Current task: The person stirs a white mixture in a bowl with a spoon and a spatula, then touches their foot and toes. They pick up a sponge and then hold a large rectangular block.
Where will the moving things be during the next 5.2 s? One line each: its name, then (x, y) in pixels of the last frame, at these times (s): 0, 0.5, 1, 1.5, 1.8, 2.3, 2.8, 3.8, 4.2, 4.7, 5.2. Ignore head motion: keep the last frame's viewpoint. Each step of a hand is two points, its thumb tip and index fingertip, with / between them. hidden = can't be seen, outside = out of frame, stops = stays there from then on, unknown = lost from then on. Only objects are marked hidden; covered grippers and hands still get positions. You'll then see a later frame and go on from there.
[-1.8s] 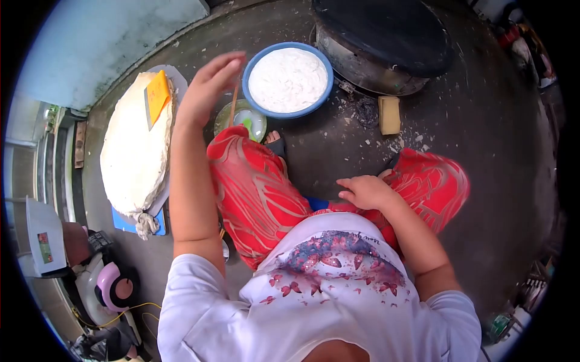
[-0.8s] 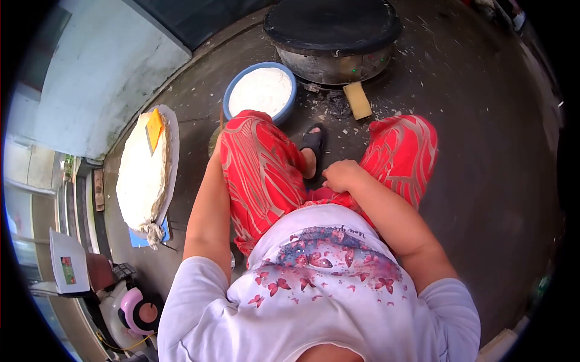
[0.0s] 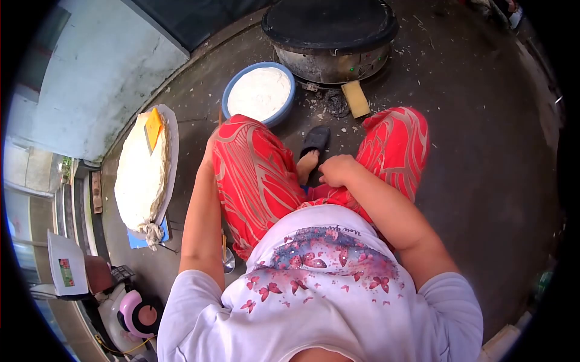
left hand: (227, 125)/(234, 120) (236, 118)/(247, 117) (289, 107)/(296, 109) (300, 130)/(297, 130) (298, 132)/(297, 132) (292, 133)/(293, 130) (292, 134)/(295, 130) (298, 125)/(301, 123) (298, 129)/(299, 124) (291, 134)/(293, 131) (291, 133)/(292, 130)
right hand: (322, 182)/(322, 173) (332, 184)/(334, 176) (363, 121)/(362, 115) (354, 128)/(354, 124) (354, 131)/(352, 126) (351, 129)/(347, 122) (353, 131)/(352, 127) stops

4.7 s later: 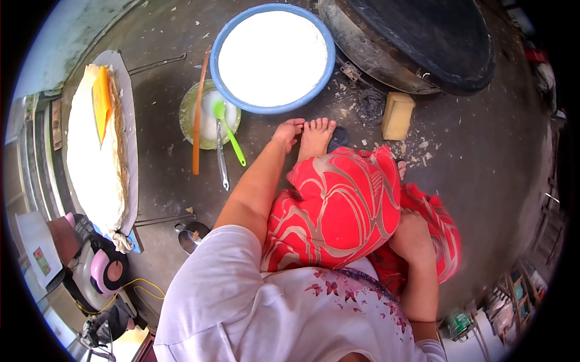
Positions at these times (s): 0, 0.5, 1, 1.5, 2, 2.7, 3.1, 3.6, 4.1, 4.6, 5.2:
left hand: (301, 128)/(304, 120) (302, 126)/(303, 118) (306, 135)/(313, 119) (315, 127)/(318, 120) (321, 130)/(326, 125) (253, 163)/(264, 157) (222, 197)/(236, 187) (237, 209)/(249, 200) (248, 206)/(260, 198) (249, 208)/(263, 198) (235, 197)/(252, 186)
right hand: (388, 225)/(389, 217) (389, 227)/(392, 218) (387, 227)/(390, 217) (387, 227)/(390, 218) (387, 226)/(390, 217) (396, 231)/(401, 214) (396, 241)/(400, 222) (401, 241)/(405, 221) (411, 241)/(415, 222) (419, 239)/(424, 228) (411, 232)/(414, 212)

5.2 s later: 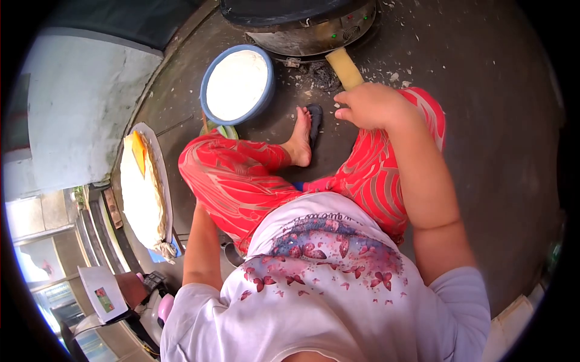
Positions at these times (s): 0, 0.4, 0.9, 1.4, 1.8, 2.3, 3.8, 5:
left hand: (207, 154)/(218, 147) (187, 142)/(199, 133) (172, 163)/(187, 154) (203, 126)/(218, 124) (210, 113)/(225, 112) (211, 118)/(226, 113) (213, 124)/(227, 116) (188, 117)/(207, 112)
right hand: (340, 115)/(341, 102) (329, 122)/(331, 107) (331, 125)/(335, 111) (368, 111)/(369, 100) (475, 120)/(474, 106) (453, 143)/(459, 149) (353, 162)/(355, 145) (433, 128)/(435, 126)

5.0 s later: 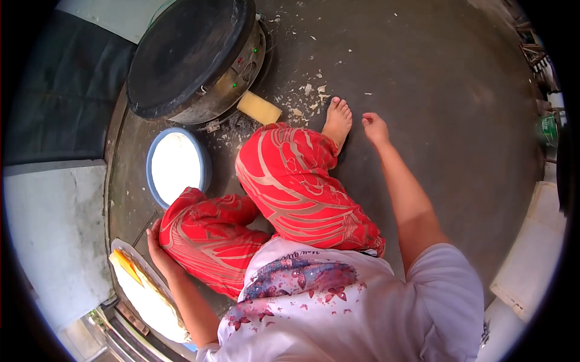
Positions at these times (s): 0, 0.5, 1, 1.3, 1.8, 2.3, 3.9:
right hand: (362, 118)/(364, 115) (349, 118)/(350, 112) (352, 121)/(352, 116) (352, 122)/(352, 116) (353, 119)/(352, 115) (356, 121)/(352, 118) (350, 116)/(350, 111)

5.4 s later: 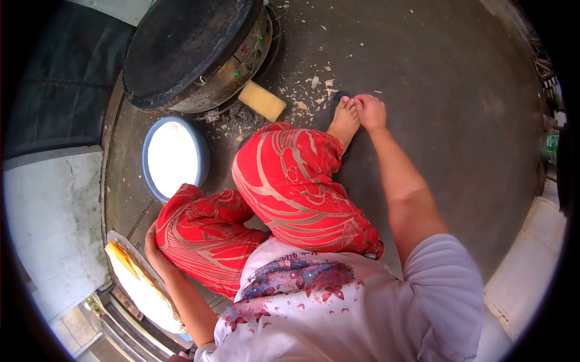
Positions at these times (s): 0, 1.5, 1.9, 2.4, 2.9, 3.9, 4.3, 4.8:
right hand: (357, 100)/(359, 99) (362, 116)/(362, 107) (353, 108)/(352, 100) (357, 112)/(352, 104) (360, 122)/(358, 113) (364, 151)/(358, 140) (354, 159)/(355, 145) (409, 159)/(407, 154)

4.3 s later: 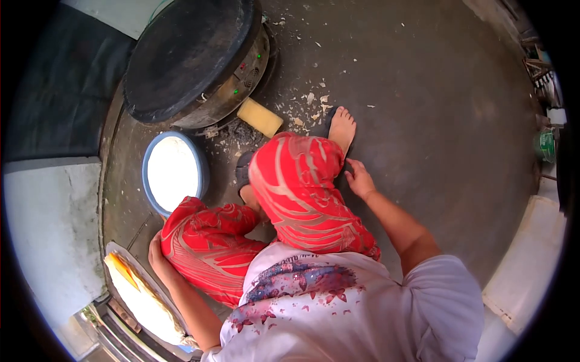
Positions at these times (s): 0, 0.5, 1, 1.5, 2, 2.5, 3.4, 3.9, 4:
left hand: (153, 240)/(163, 230) (159, 239)/(159, 231) (163, 248)/(157, 239) (161, 250)/(155, 242) (162, 253)/(156, 246) (162, 244)/(157, 236) (162, 235)/(159, 228) unknown
right hand: (349, 172)/(350, 158) (402, 170)/(400, 165) (473, 166)/(475, 161) (373, 119)/(366, 111) (377, 144)/(374, 138) (362, 127)/(357, 124) (350, 120)/(343, 113) (354, 126)/(363, 121) (351, 128)/(364, 123)

